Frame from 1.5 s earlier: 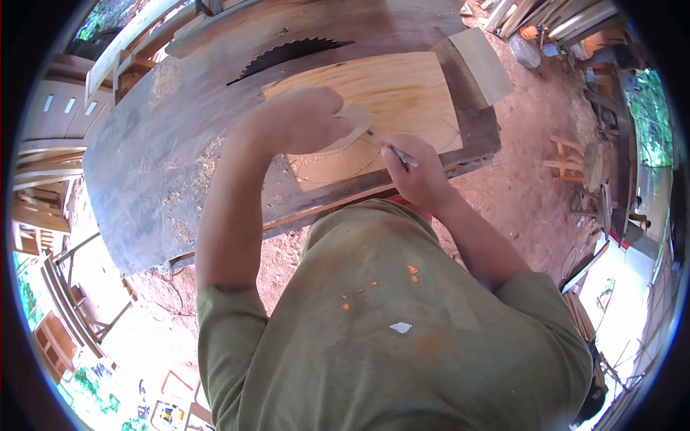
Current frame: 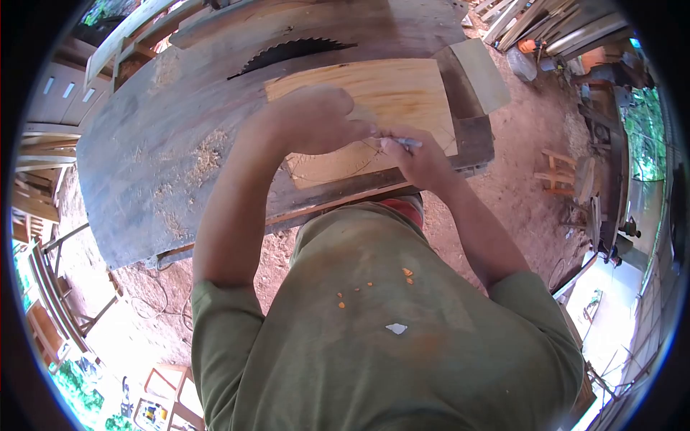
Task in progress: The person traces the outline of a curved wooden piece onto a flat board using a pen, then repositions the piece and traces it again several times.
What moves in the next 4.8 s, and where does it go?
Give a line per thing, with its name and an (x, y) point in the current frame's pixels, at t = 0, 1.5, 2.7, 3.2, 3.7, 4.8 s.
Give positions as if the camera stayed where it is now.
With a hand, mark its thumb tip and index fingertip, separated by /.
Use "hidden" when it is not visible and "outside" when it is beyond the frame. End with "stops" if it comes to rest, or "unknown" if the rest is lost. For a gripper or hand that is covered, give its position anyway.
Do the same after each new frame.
curved wooden template piece: (356, 121) (338, 122) (343, 116) (342, 116) (314, 133) (318, 137)
silver-blue pen: (399, 140) (408, 119) (392, 107) (410, 115) (309, 89) (287, 97)
left hand: (372, 127)/(329, 118) (380, 164)/(342, 155) (381, 165)/(341, 153) (379, 166)/(340, 153) (373, 170)/(342, 165) (378, 184)/(349, 173)
right hand: (384, 142)/(375, 136) (404, 110)/(393, 109) (385, 100)/(377, 105) (398, 113)/(390, 114) (297, 90)/(298, 96) (276, 104)/(285, 109)

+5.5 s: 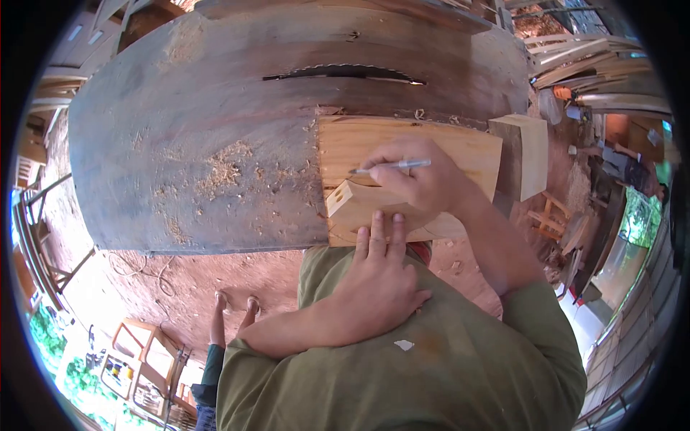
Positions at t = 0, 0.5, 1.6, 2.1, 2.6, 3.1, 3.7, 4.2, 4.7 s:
curved wooden template piece: (372, 207) (372, 208) (397, 216) (407, 213) (436, 179) (470, 187) (464, 178) (461, 187) (445, 182)
silver-blue pen: (391, 166) (398, 181) (452, 172) (455, 201) (537, 251) (555, 236) (501, 208) (495, 207) (506, 204)
left hand: (425, 294)/(391, 269) (426, 296)/(391, 273) (412, 274)/(398, 239) (397, 240)/(388, 202) (417, 204)/(416, 197) (440, 200)/(440, 187) (416, 201)/(419, 172) (417, 201)/(417, 186) (422, 199)/(410, 176)
right hand: (379, 166)/(372, 164) (390, 182)/(382, 174) (445, 177)/(436, 173) (450, 204)/(442, 193) (536, 243)/(534, 233) (554, 220)/(553, 208) (500, 196)/(499, 177) (491, 204)/(495, 184) (488, 212)/(507, 188)

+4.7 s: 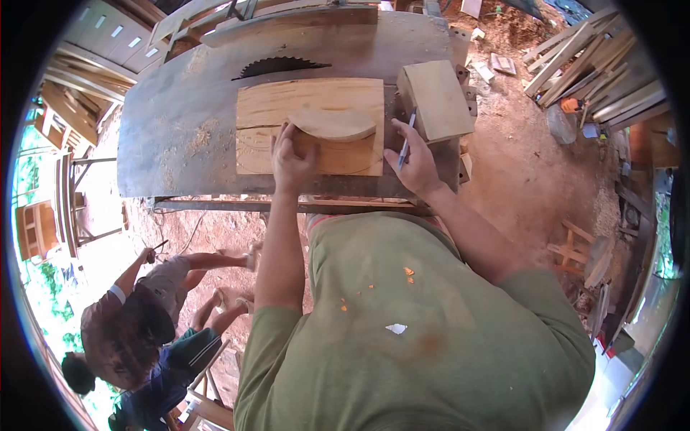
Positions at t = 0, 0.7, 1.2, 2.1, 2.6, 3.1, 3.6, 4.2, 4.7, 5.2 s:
silver-blue pen: (406, 140) (391, 140) (397, 143) stops
left hand: (315, 143)/(294, 119) (328, 141)/(307, 117) (329, 144)/(307, 117) (332, 146)/(308, 121) (331, 146)/(307, 121) (331, 144)/(308, 119) (331, 144)/(307, 119) (331, 146)/(306, 122) (327, 148)/(297, 132) (334, 145)/(307, 124)
right hand: (385, 151)/(398, 119) (376, 142)/(382, 120) (383, 146)/(393, 122) (380, 147)/(387, 126) stops

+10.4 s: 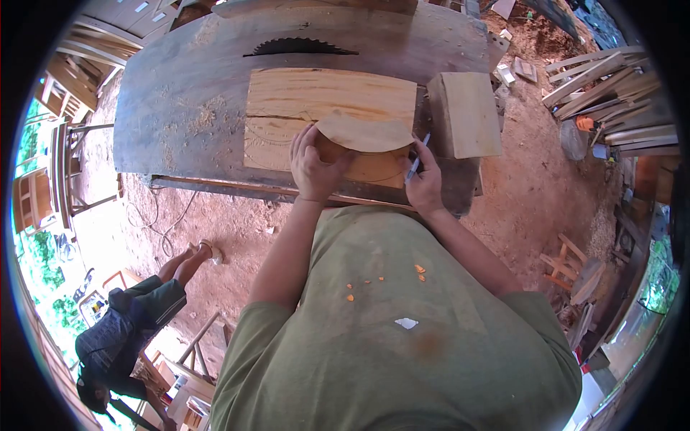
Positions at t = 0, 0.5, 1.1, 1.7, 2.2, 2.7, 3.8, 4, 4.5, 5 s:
silver-blue pen: (417, 157) (418, 155) (422, 95) (348, 94) (341, 97) (336, 94) (383, 112) (374, 109) (405, 104) (410, 101)
right hand: (400, 156)/(407, 135) (398, 157)/(406, 134) (423, 86)/(409, 78) (337, 100)/(340, 103) (332, 103)/(334, 108) (327, 100)/(329, 102) (374, 112)/(367, 106) (370, 112)/(365, 108) (395, 105)/(392, 107) (404, 103)/(402, 107)

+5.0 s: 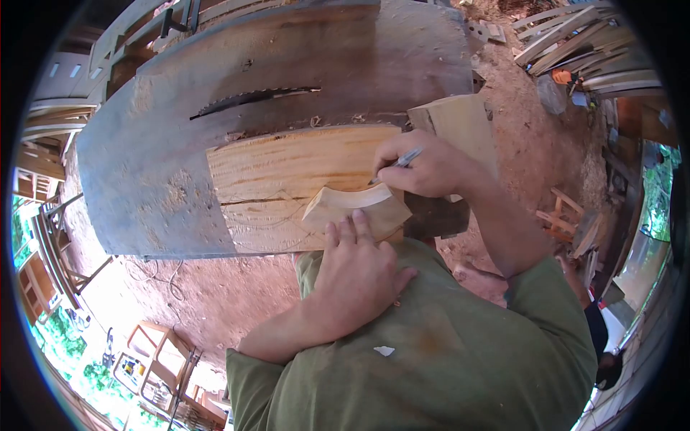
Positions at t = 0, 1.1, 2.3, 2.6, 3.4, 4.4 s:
curved wooden template piece: (357, 210) (375, 217) (353, 205) (349, 211) hidden hidden
silver-blue pen: (397, 165) (441, 208) (320, 245) (320, 249) (364, 261) (396, 250)
left hand: (407, 270)/(370, 248) (402, 261)/(360, 248) (378, 258)/(361, 233) (394, 258)/(377, 228) (422, 252)/(365, 224) (437, 251)/(368, 222)
right hand: (390, 172)/(388, 172) (432, 208)/(425, 201) (319, 266)/(307, 241) (320, 263)/(307, 246) (352, 266)/(349, 245) (385, 252)/(378, 240)

